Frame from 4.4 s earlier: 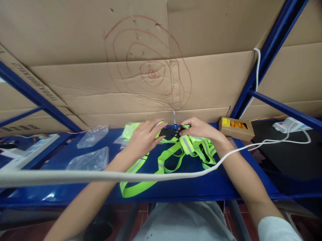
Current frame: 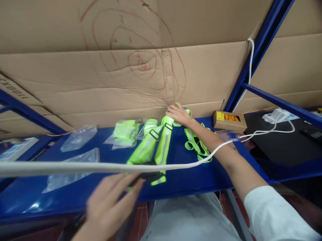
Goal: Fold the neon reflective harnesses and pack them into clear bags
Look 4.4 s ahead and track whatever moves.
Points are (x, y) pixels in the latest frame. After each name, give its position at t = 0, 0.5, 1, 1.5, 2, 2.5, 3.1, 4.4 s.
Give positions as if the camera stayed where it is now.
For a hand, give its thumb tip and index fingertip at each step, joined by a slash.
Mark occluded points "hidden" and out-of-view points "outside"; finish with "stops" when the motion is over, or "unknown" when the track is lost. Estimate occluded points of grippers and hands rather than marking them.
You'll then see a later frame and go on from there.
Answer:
neon reflective harness with black buckle: (157, 146) (166, 153) (172, 154) (177, 157) (179, 161) (177, 161) (174, 157) (175, 171)
right hand: (170, 115)/(167, 115) (169, 124)/(160, 122) (180, 198)/(171, 188) (188, 200)/(185, 199) (199, 207)/(188, 200) (195, 202)/(196, 200) (184, 203)/(179, 181) (180, 209)/(179, 190)

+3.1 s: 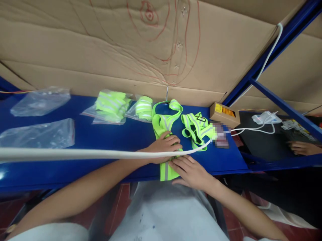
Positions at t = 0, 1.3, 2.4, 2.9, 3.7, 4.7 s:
neon reflective harness with black buckle: (166, 142) (166, 155) (165, 157) (162, 154) (163, 157) (163, 150)
left hand: (177, 153)/(180, 151) (174, 156)/(184, 152) (177, 146)/(181, 140) (173, 137)/(176, 134) (172, 141)/(178, 138) (170, 141)/(171, 140)
right hand: (171, 185)/(169, 166) (168, 192)/(168, 174) (168, 185)/(169, 173) (163, 167)/(161, 156) (162, 142)/(165, 143) (161, 163)/(164, 145)

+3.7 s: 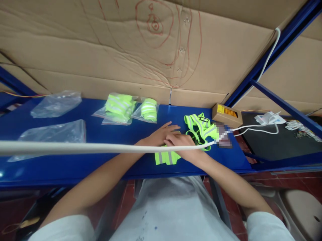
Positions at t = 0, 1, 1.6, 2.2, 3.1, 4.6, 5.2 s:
neon reflective harness with black buckle: (167, 155) (167, 149) (171, 153) (174, 161) (143, 156) (155, 175) (169, 168)
clear plastic zip bag: (51, 137) (51, 137) (51, 137) (51, 137) (109, 147) hidden (145, 153)
left hand: (175, 140)/(181, 138) (174, 140)/(174, 139) (172, 166)/(177, 150) (178, 157)/(173, 138) (121, 161)/(115, 164) unknown
right hand: (166, 141)/(169, 142) (165, 161)/(168, 144) (166, 163)/(169, 140) (171, 167)/(168, 150) (139, 151)/(141, 148) (155, 184)/(150, 167) (168, 158)/(163, 155)

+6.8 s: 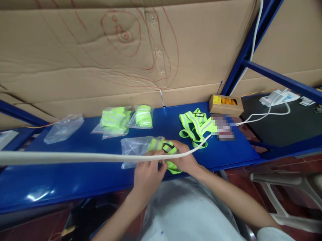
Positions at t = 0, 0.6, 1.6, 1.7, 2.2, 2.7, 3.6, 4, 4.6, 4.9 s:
neon reflective harness with black buckle: (165, 153) (164, 154) (169, 148) (170, 147) (168, 147) (171, 145) (170, 140) (169, 143) (165, 150) (165, 157)
clear plastic zip bag: (140, 151) (137, 152) (163, 141) (161, 139) (165, 139) (170, 143) (170, 140) (169, 143) (165, 150) (165, 157)
left hand: (162, 158)/(164, 153) (165, 153)/(168, 148) (176, 169)/(172, 156) (176, 167)/(168, 154) (164, 159)/(163, 155) (173, 163)/(175, 165) (166, 158)/(167, 159) (168, 159)/(171, 165) (157, 158)/(161, 164) (156, 158)/(158, 168)
right hand: (163, 154)/(162, 143) (164, 149)/(161, 150) (181, 131)/(180, 141) (183, 131)/(181, 139) (172, 158)/(176, 141) (180, 148)/(186, 143) (174, 157)/(181, 147) (173, 157)/(173, 144) (171, 170)/(166, 147) (174, 170)/(161, 160)

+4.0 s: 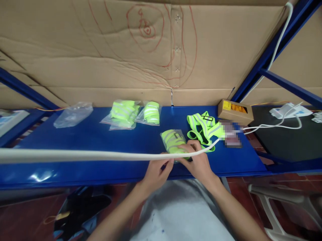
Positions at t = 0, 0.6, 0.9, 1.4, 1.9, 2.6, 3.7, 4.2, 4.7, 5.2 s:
neon reflective harness with black buckle: (175, 143) (171, 150) (172, 156) (171, 149) (165, 151) (167, 144) (167, 143) (166, 145) (164, 147) (165, 148)
clear plastic zip bag: (175, 143) (171, 150) (172, 156) (171, 149) (165, 151) (167, 144) (167, 143) (166, 145) (164, 147) (165, 148)
left hand: (173, 159)/(175, 165) (164, 156)/(166, 163) (164, 157)/(164, 167) (161, 157)/(163, 140) (156, 158)/(153, 154) (158, 149)/(160, 141) (159, 154)/(164, 142) (152, 148)/(160, 147) (153, 153)/(161, 153) (165, 155)/(164, 140)
right hand: (177, 157)/(179, 145) (175, 170)/(174, 147) (179, 171)/(168, 159) (182, 165)/(172, 155) (177, 155)/(178, 147) (172, 155)/(170, 156) (175, 155)/(165, 151) (170, 158)/(162, 154) (168, 163)/(160, 156) (169, 158)/(166, 158)

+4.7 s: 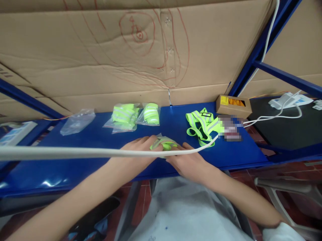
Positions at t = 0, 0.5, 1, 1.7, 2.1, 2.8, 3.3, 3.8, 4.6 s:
neon reflective harness with black buckle: (165, 145) (165, 146) (169, 153) (167, 153) (168, 153) (165, 154) (165, 152) (164, 152) (159, 162)
clear plastic zip bag: (165, 145) (165, 146) (169, 153) (167, 153) (168, 153) (165, 154) (165, 152) (164, 152) (159, 162)
left hand: (154, 151)/(162, 151) (166, 152)/(164, 137) (157, 153)/(157, 155) (163, 158)/(164, 151) (161, 154)/(162, 154) (164, 159)/(167, 155) (163, 158)/(162, 152) (164, 155)/(166, 155) (146, 159)/(150, 158)
right hand: (169, 160)/(161, 153) (170, 154)/(166, 154) (183, 158)/(182, 148) (186, 148)/(183, 151) (186, 154)/(185, 153) (174, 156)/(173, 157) (173, 154)/(169, 156) (168, 154)/(167, 156) (172, 157)/(171, 157)

